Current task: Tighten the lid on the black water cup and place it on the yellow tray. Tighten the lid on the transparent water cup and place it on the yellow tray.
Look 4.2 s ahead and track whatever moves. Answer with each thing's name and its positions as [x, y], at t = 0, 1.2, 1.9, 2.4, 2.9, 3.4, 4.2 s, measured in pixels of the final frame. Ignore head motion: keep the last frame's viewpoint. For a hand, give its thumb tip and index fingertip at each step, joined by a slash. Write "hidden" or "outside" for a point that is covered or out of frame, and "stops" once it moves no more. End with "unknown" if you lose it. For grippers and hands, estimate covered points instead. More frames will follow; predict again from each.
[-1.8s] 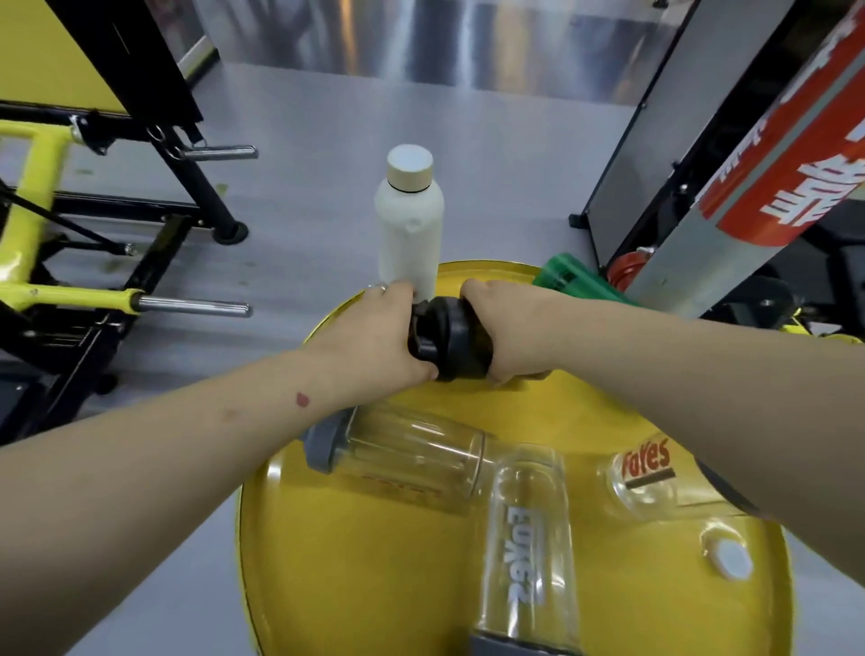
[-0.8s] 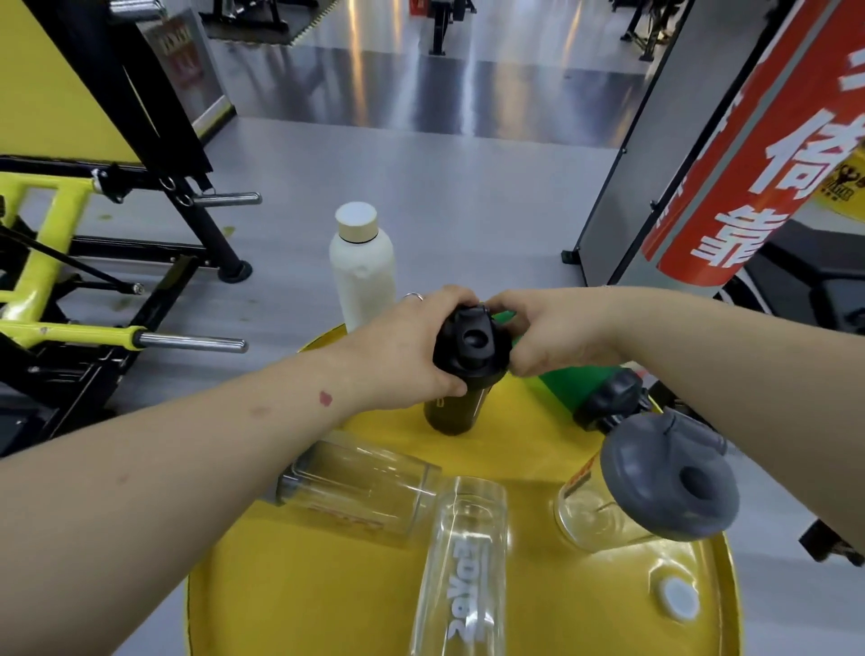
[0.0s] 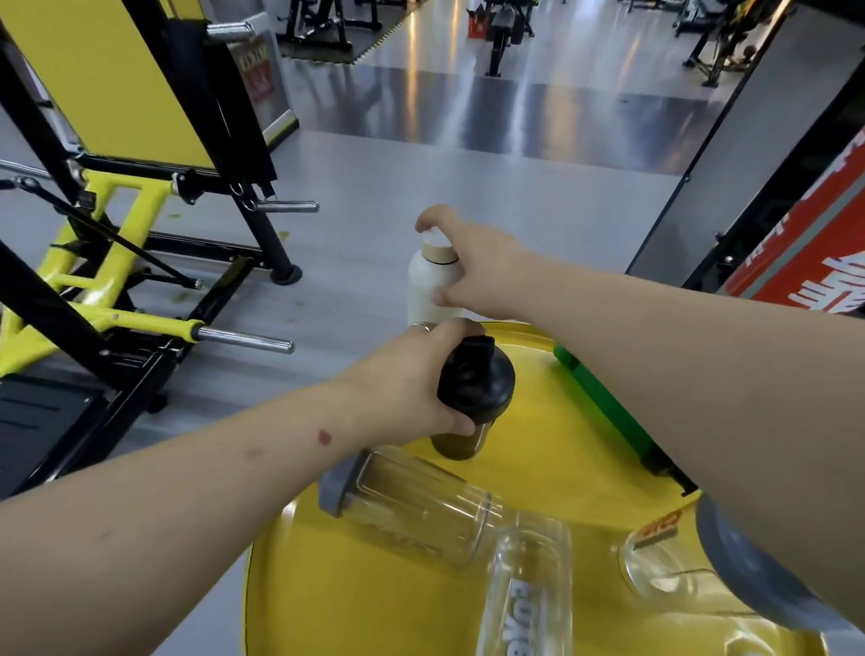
black shaker cup: [469, 399] [452, 352] stops
white bottle: [434, 281] [540, 345] [547, 339] stops
clear shaker cup with gray lid: [409, 503] [409, 503] [387, 496] [373, 488] [410, 509] [402, 529] hidden
left hand: [476, 429]/[485, 327] [449, 375]/[451, 271] [341, 549]/[361, 434] [321, 476]/[381, 396] [385, 561]/[427, 397] [394, 577]/[423, 423] [455, 642]/[536, 627]
right hand: [440, 296]/[425, 231] [534, 341]/[539, 269] [418, 559]/[433, 493] [364, 526]/[411, 448] [422, 555]/[441, 424] [421, 563]/[432, 438] [551, 630]/[553, 557]

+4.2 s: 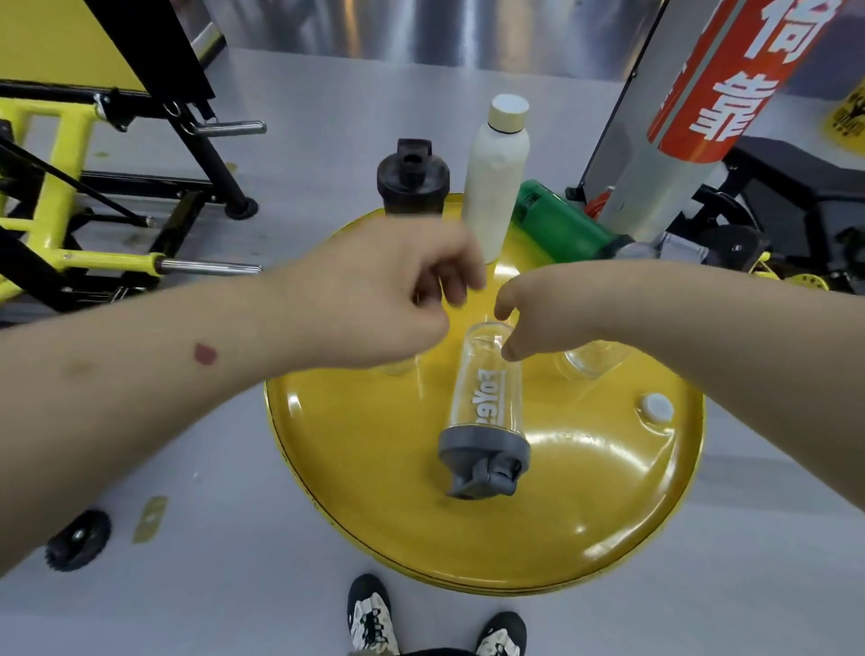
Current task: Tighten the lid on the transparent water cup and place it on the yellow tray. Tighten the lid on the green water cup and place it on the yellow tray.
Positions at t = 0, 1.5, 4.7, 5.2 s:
green shaker cup with black lid: [568, 227] [568, 227] [568, 227] [597, 226]
clear shaker cup with gray lid: [485, 410] [498, 320] [518, 306] [518, 306]
left hand: [430, 306]/[483, 287] [495, 278]/[499, 310] [615, 216]/[625, 216] [583, 236]/[578, 237]
right hand: [502, 349]/[505, 320] [516, 383]/[495, 280] [669, 221]/[649, 218] [605, 262]/[600, 224]

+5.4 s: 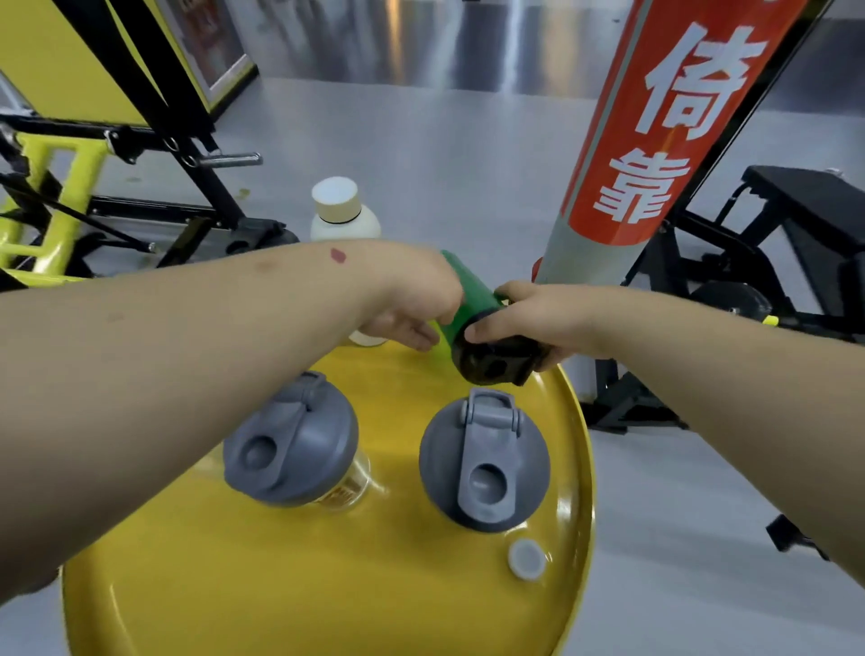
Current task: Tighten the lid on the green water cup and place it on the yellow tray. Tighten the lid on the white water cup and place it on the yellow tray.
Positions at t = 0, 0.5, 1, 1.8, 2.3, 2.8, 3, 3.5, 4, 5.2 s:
black shaker cup: [259, 241] [259, 241] [259, 241] [259, 241] [259, 241] [259, 241] [259, 241] [259, 241] [259, 241] [254, 280]
white bottle: [345, 230] [345, 230] [345, 230] [345, 230] [345, 230] [345, 230] [345, 230] [348, 265] [346, 280] [252, 325]
green shaker cup with black lid: [476, 318] [470, 297] [468, 313] [470, 303] [475, 300] [475, 299] [467, 330] stops
left hand: [447, 314]/[455, 311] [459, 226]/[473, 239] [469, 230]/[481, 239] [473, 229]/[470, 248] [480, 230]/[476, 245] [452, 254]/[461, 246] [408, 224]/[411, 215] [309, 238]/[324, 218] [332, 244]/[334, 230] [208, 254]/[228, 245]
right hand: [465, 337]/[485, 321] [471, 229]/[473, 318] [485, 241]/[489, 290] [476, 213]/[482, 223] [491, 208]/[490, 203] [500, 208]/[485, 213] [487, 158]/[489, 156] [310, 212]/[333, 198] [324, 207]/[345, 182] [216, 189]/[228, 239]

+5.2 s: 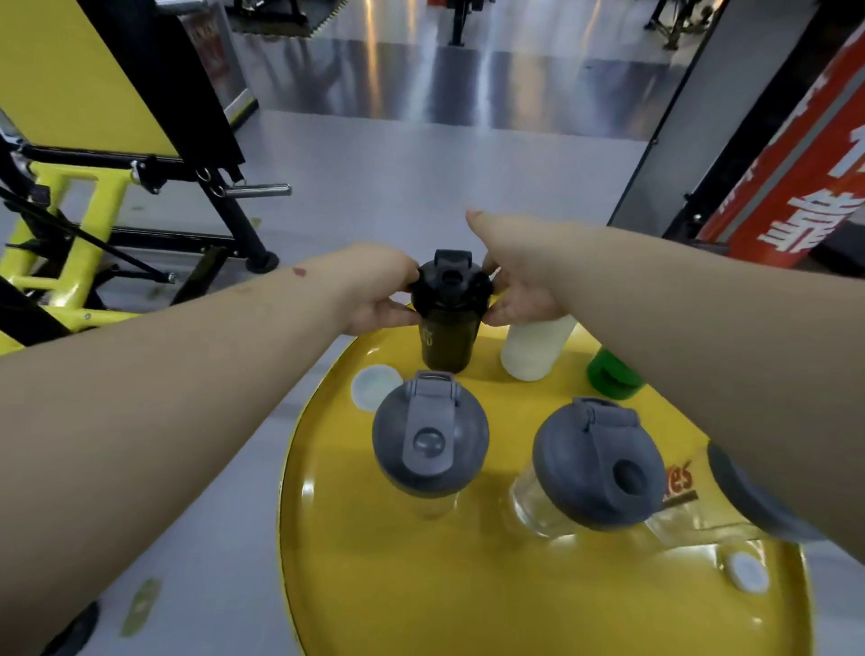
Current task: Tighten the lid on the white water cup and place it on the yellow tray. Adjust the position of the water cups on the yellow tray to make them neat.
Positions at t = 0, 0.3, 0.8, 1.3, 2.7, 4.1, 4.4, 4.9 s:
clear shaker cup with gray lid: [431, 446] [431, 446] [431, 446] [432, 447] [456, 501] stops
clear shaker cup with gray lid: [584, 472] [584, 472] [584, 472] [584, 472] [584, 477] [575, 492] stops
left hand: [415, 286]/[430, 278] [408, 289]/[424, 284] [383, 338]/[383, 335] [392, 409]/[409, 404] [594, 444]/[600, 429] [691, 399]/[716, 376] [799, 488]/[744, 439] [788, 496]/[761, 452]
right hand: [460, 225]/[466, 272] [476, 230]/[477, 268] [452, 261]/[477, 325] [435, 321]/[460, 385] [648, 362]/[627, 421] [820, 275]/[759, 350] [841, 370]/[792, 416] [845, 390]/[792, 416]

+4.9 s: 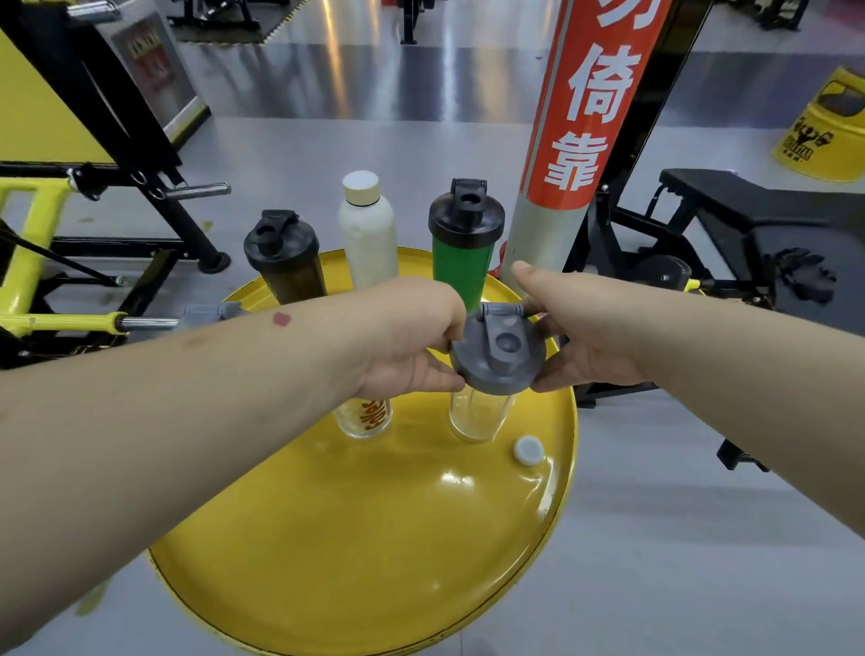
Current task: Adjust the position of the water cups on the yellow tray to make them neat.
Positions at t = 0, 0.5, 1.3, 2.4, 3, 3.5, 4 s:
green shaker cup with black lid: [464, 248] [464, 248] [465, 250] [464, 247] [427, 263] stops
left hand: [451, 346]/[467, 328] [435, 290]/[441, 276] [413, 223]/[426, 219] [413, 231]/[421, 220] [306, 147]/[320, 144] [336, 208]/[348, 209] [331, 213]/[351, 209]
right hand: [512, 271]/[520, 308] [521, 241]/[525, 294] [509, 165]/[495, 217] [512, 163]/[502, 218] [402, 86]/[406, 138] [365, 146]/[375, 200] [366, 145]/[380, 199]

